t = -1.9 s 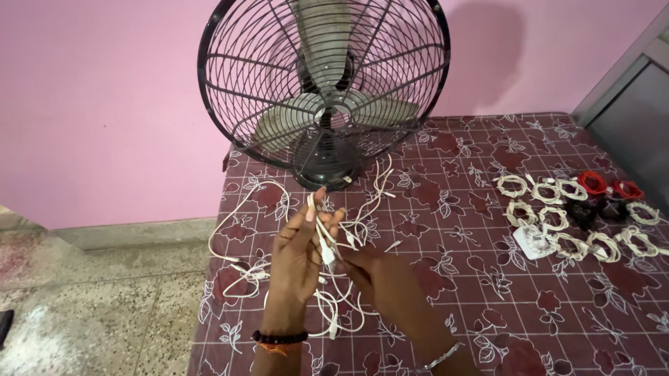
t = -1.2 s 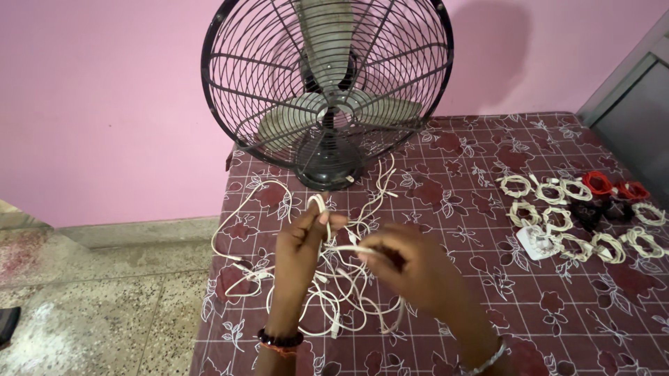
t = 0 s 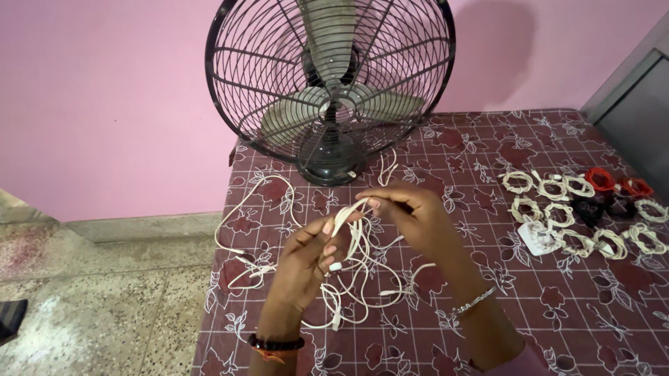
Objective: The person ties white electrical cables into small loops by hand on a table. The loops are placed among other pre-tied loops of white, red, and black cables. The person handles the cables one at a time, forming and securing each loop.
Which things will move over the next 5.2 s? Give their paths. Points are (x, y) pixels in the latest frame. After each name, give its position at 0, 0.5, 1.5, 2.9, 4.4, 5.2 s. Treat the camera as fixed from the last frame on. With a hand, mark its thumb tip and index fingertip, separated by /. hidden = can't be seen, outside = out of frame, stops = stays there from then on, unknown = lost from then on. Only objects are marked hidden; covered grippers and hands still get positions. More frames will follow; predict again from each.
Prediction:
white charging cable: (344, 221) (336, 219) (326, 223) (365, 227) (360, 228) (342, 220)
left hand: (330, 228)/(353, 219) (316, 223)/(334, 202) (321, 211)/(327, 193) (356, 241)/(362, 233) (343, 226)/(352, 200) (319, 219)/(323, 197)
right hand: (372, 205)/(362, 195) (366, 212)/(357, 200) (355, 272)/(349, 257) (385, 216)/(378, 217) (374, 222)/(373, 202) (362, 230)/(360, 214)

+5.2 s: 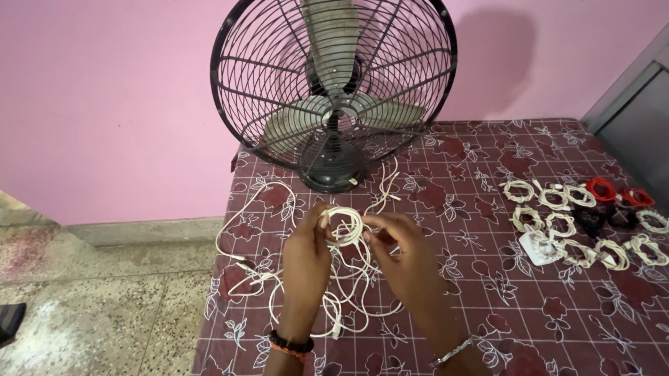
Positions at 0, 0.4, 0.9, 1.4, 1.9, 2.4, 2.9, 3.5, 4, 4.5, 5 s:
white charging cable: (344, 227) (348, 231) (352, 237) (351, 235) (359, 222) (355, 220) (348, 220) (354, 221) (339, 218) (338, 222) (349, 224)
left hand: (321, 225)/(325, 203) (326, 229)/(326, 203) (333, 240)/(344, 216) (335, 238)/(339, 215) (343, 232)/(343, 206) (344, 221)/(340, 208) (330, 220)/(330, 198) (337, 222)/(339, 200) (326, 217)/(330, 199) (324, 226)/(331, 214) (334, 227)/(339, 217)
right hand: (365, 236)/(362, 220) (362, 236)/(361, 218) (366, 236)/(367, 221) (355, 241)/(366, 204) (369, 223)/(382, 237) (364, 226)/(367, 219) (364, 243)/(355, 229) (375, 232)/(367, 227) (387, 221)/(380, 206) (364, 240)/(357, 236) (387, 219)/(385, 212)

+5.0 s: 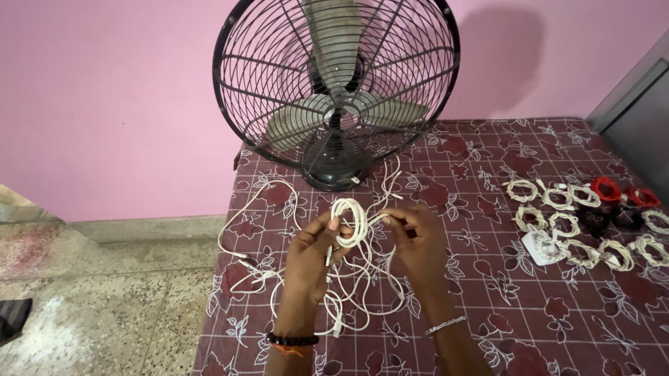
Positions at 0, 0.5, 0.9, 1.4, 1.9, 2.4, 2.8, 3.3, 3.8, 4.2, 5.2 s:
white charging cable: (349, 222) (344, 216) (353, 216) (353, 226) (343, 231) (353, 235) (360, 235) (374, 252) (360, 271) (342, 246) (340, 248)
left hand: (334, 225)/(339, 216) (330, 217)/(336, 207) (337, 219)/(336, 198) (332, 227)/(333, 206) (321, 228)/(328, 210) (333, 231)/(338, 212) (339, 235)/(347, 216) (350, 247)/(371, 225) (340, 259)/(368, 249) (321, 235)/(321, 222) (323, 239)/(331, 227)
right hand: (387, 218)/(385, 211) (379, 229)/(378, 225) (379, 225)/(368, 220) (396, 208)/(386, 214) (399, 231)/(394, 225) (385, 222)/(375, 215) (382, 232)/(376, 209) (382, 230)/(377, 231) (388, 218)/(381, 221) (384, 244)/(397, 254) (424, 192)/(411, 191)

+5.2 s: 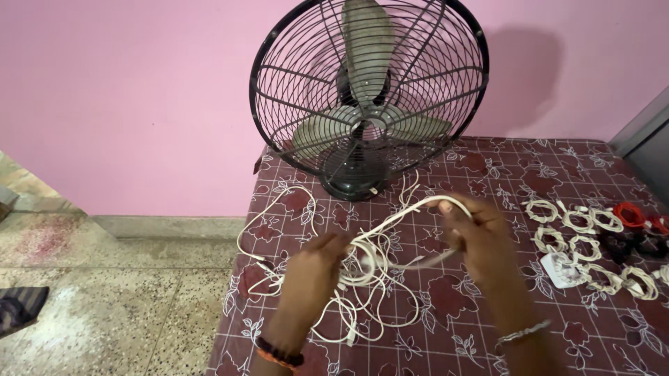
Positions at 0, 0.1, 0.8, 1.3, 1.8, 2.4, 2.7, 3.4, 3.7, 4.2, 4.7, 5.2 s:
white charging cable: (360, 259) (344, 258) (368, 258) (367, 245) (373, 251) (361, 247) (361, 243) (362, 248) (357, 250) (355, 247) (342, 256) (371, 266)
left hand: (343, 249)/(351, 238) (331, 244)/(338, 233) (352, 249)/(356, 234) (353, 237)/(350, 232) (354, 247)/(373, 220) (342, 246)/(347, 225) (341, 244)/(348, 218) (354, 245)/(361, 233) (334, 247)/(341, 233) (332, 250)/(341, 227) (317, 249)/(329, 234) (358, 261)/(368, 247)
right hand: (446, 209)/(433, 207) (453, 216)/(447, 208) (389, 238)/(378, 234) (376, 251)/(375, 238) (377, 250)/(369, 241) (374, 254)/(370, 242) (371, 256)/(361, 251) (382, 242)/(376, 238) (370, 256)/(370, 249) (377, 259)/(367, 251) (390, 256)/(390, 254) (395, 244)/(383, 240)

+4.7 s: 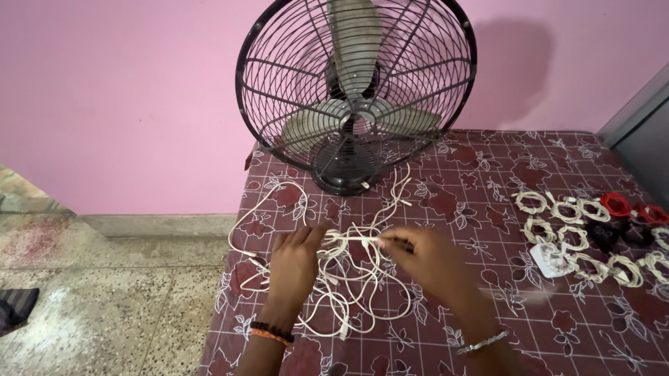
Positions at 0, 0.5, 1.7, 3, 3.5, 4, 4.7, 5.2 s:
white charging cable: (334, 248) (364, 257) (357, 246) (371, 239) (363, 235) (358, 243) (354, 240) (362, 238)
left hand: (309, 241)/(322, 227) (350, 252)/(360, 239) (345, 241)/(350, 229) (361, 243)/(368, 218) (356, 231)/(360, 208) (337, 239)/(349, 224) (337, 233)/(349, 213) (348, 229)/(355, 215)
right hand: (382, 246)/(382, 245) (387, 236)/(376, 232) (367, 247)/(357, 219) (385, 234)/(390, 233) (373, 240)/(369, 227) (378, 243)/(367, 245) (384, 240)/(380, 236) (386, 229)/(381, 222)

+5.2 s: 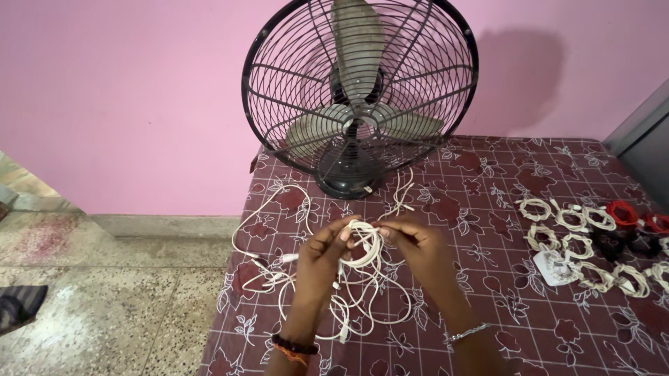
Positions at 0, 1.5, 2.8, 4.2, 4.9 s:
white charging cable: (362, 242) (371, 246) (361, 243) (377, 251) (373, 242)
left hand: (348, 234)/(355, 220) (361, 251)/(366, 243) (347, 231)/(358, 230) (362, 241)/(377, 236) (363, 242)/(371, 233)
right hand: (386, 234)/(381, 227) (383, 245)/(395, 228) (393, 253)/(386, 266) (393, 258)/(393, 244) (379, 260)/(379, 244)

